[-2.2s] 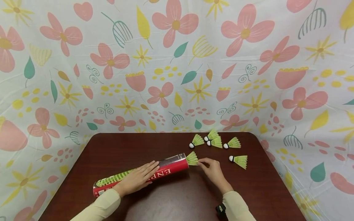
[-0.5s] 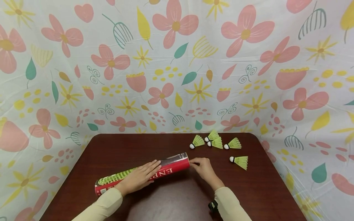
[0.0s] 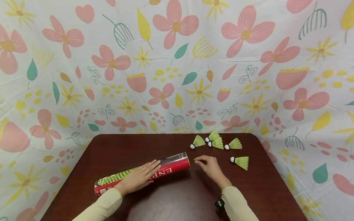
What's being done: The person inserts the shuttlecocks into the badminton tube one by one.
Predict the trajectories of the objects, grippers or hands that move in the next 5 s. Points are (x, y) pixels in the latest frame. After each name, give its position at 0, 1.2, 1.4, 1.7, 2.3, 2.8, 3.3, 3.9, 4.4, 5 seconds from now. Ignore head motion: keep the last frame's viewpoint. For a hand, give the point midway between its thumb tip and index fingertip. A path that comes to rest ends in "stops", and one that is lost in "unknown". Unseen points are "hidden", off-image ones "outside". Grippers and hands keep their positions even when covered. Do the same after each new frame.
yellow-green shuttlecock: (241, 162) (241, 162) (241, 162) (240, 162) (238, 161) (232, 160) (220, 160) (207, 160) (196, 160) (191, 161)
right hand: (200, 161) (248, 152) (252, 154) (253, 159) (250, 164) (243, 164) (231, 163) (218, 164) (207, 164) (198, 164)

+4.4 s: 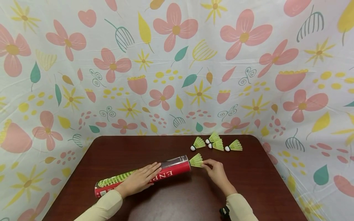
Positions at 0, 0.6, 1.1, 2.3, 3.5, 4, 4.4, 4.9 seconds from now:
right hand: (207, 165) (198, 166) (200, 164) (195, 166) (214, 151) (228, 143) (228, 148) (226, 151)

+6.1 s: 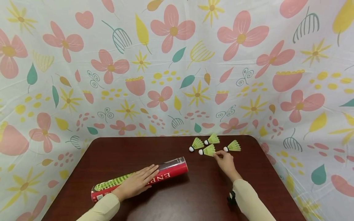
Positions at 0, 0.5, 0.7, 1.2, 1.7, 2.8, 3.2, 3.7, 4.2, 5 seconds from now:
yellow-green shuttlecock: (209, 151) (201, 155) (197, 157) (192, 161) (189, 163) hidden hidden hidden hidden hidden
right hand: (220, 154) (212, 159) (210, 161) (203, 166) (198, 169) (194, 169) (193, 170) (197, 169) (217, 153) (243, 147)

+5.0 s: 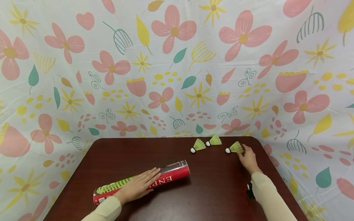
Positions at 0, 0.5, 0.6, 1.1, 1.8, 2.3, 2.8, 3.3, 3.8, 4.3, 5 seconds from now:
yellow-green shuttlecock: (235, 149) (234, 151) (234, 151) (233, 150) (221, 148) (211, 152) (201, 158) (193, 165) (191, 166) (190, 167) hidden
right hand: (246, 148) (245, 152) (245, 153) (244, 153) (232, 150) (222, 154) (213, 160) (203, 167) (199, 168) (197, 169) (195, 171)

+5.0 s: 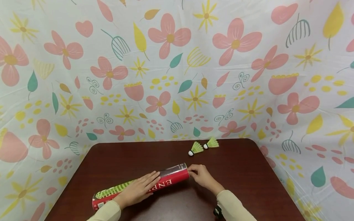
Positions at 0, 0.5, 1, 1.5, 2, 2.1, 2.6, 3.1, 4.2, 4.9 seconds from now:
yellow-green shuttlecock: (196, 149) (196, 149) (196, 149) (196, 149) (196, 149) (195, 149) (194, 153) (194, 154) (187, 164) (185, 164)
right hand: (192, 173) (194, 171) (203, 157) (211, 149) (207, 150) (207, 151) (206, 155) (206, 156) (197, 168) (193, 170)

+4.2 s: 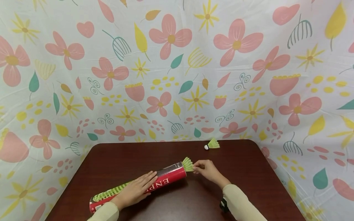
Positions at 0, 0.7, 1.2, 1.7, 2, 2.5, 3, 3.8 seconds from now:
right hand: (198, 169) (194, 171) (191, 171) (190, 172) (192, 169) (210, 154) (224, 146) (222, 147)

